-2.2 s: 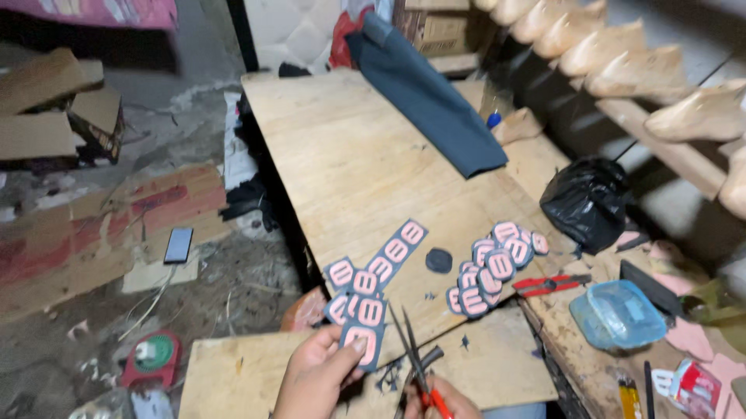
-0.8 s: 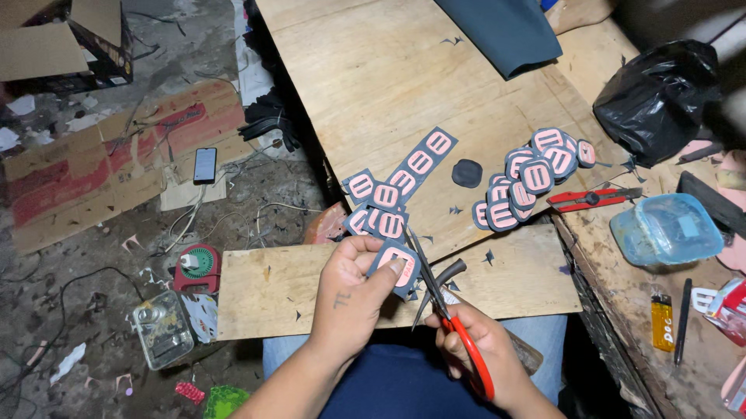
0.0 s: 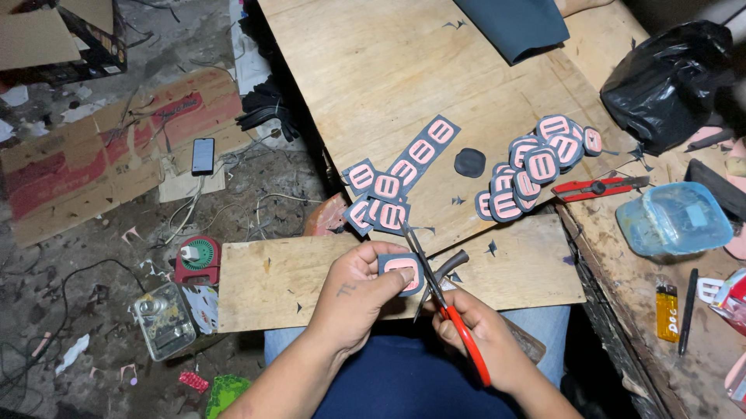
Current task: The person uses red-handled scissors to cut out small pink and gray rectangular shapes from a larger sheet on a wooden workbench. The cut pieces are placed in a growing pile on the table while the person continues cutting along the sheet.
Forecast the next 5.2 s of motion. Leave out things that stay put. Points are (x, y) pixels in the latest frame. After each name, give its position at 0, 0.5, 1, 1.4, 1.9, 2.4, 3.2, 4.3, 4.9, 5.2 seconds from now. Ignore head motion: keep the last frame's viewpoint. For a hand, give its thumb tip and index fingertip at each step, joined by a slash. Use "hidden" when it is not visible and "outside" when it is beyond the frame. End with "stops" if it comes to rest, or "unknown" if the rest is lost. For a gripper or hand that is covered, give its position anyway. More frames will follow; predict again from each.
red-handled scissors: (443, 303) (447, 303) (442, 302) (445, 305) (448, 299) (442, 301) (451, 289) (521, 189) (434, 284) (447, 278)
pink and gray patch: (401, 274) (389, 259) (401, 273) (395, 270) (392, 260) (402, 271) (391, 271) (472, 206) (474, 194) (474, 194)
left hand: (407, 272)/(408, 255) (393, 260)/(388, 244) (407, 276)/(411, 264) (399, 276)/(409, 269) (398, 266)/(404, 257) (408, 277)/(414, 264) (397, 278)/(408, 266) (399, 234)/(390, 219) (386, 218)/(388, 214) (309, 187)/(292, 168)
right hand: (440, 327)/(428, 310) (446, 325)/(435, 320) (440, 327)/(427, 313) (448, 327)/(435, 322) (450, 321)/(432, 311) (440, 325)/(425, 305) (452, 307)/(444, 309) (489, 212)/(501, 201) (478, 276)/(416, 316) (486, 276)/(426, 305)

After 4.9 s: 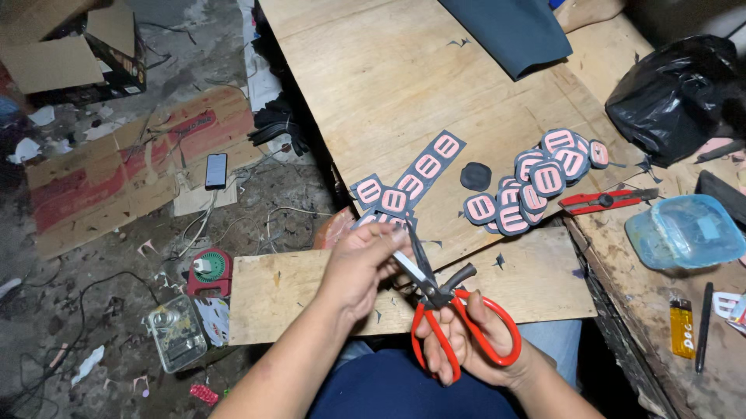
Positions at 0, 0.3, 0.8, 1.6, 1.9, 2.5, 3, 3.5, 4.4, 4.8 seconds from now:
red-handled scissors: (441, 298) (454, 292) (449, 286) (450, 287) (452, 291) (456, 306) (451, 298) (458, 306) stops
pink and gray patch: (394, 200) (394, 200) (392, 193) (415, 254) (409, 252) (399, 253) (410, 266) (403, 262) (414, 273) (407, 267)
left hand: (393, 233)/(394, 228) (318, 203)/(302, 185) (393, 199)/(377, 175) (418, 250)/(420, 238) (413, 248)/(409, 235) (405, 249)/(403, 239) (416, 264)/(423, 258) (410, 262)/(418, 259) (420, 274)/(425, 266) (413, 270)/(422, 265)
right hand: (484, 291)/(423, 331) (492, 291)/(433, 319) (470, 292)/(429, 308) (447, 300)/(431, 295) (454, 304)/(437, 303) (456, 325)/(447, 320) (453, 314)/(436, 310) (459, 327)/(451, 323) (454, 321)/(440, 315) (457, 323)/(447, 320)

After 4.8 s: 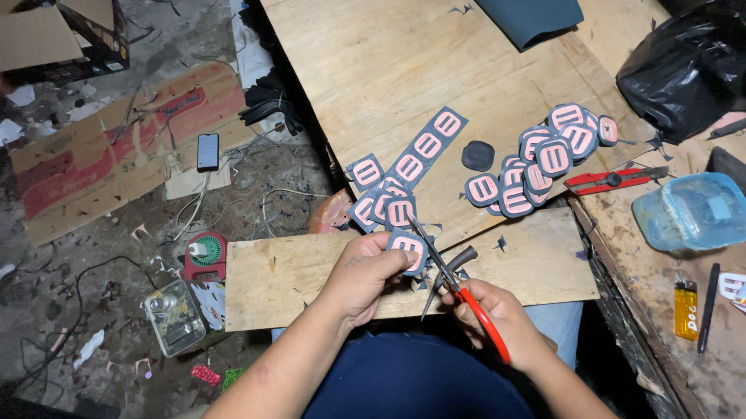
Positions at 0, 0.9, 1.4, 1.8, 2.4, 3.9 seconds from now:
red-handled scissors: (457, 289) (453, 289) (460, 295) (491, 285) (462, 289) (458, 289)
pink and gray patch: (407, 253) (410, 255) (403, 251) (432, 226) (484, 162) (484, 162)
pink and gray patch: (400, 212) (400, 212) (400, 212) (400, 212) (400, 212) (421, 256)
left hand: (412, 256)/(422, 251) (414, 261)/(424, 246) (401, 257)/(415, 250) (437, 229)/(439, 213) (415, 221)/(417, 218) (427, 255)/(434, 250)
right hand: (458, 308)/(447, 304) (454, 306)/(442, 304) (462, 313)/(454, 314) (489, 298)/(474, 300) (496, 300)/(445, 316) (460, 306)/(443, 301)

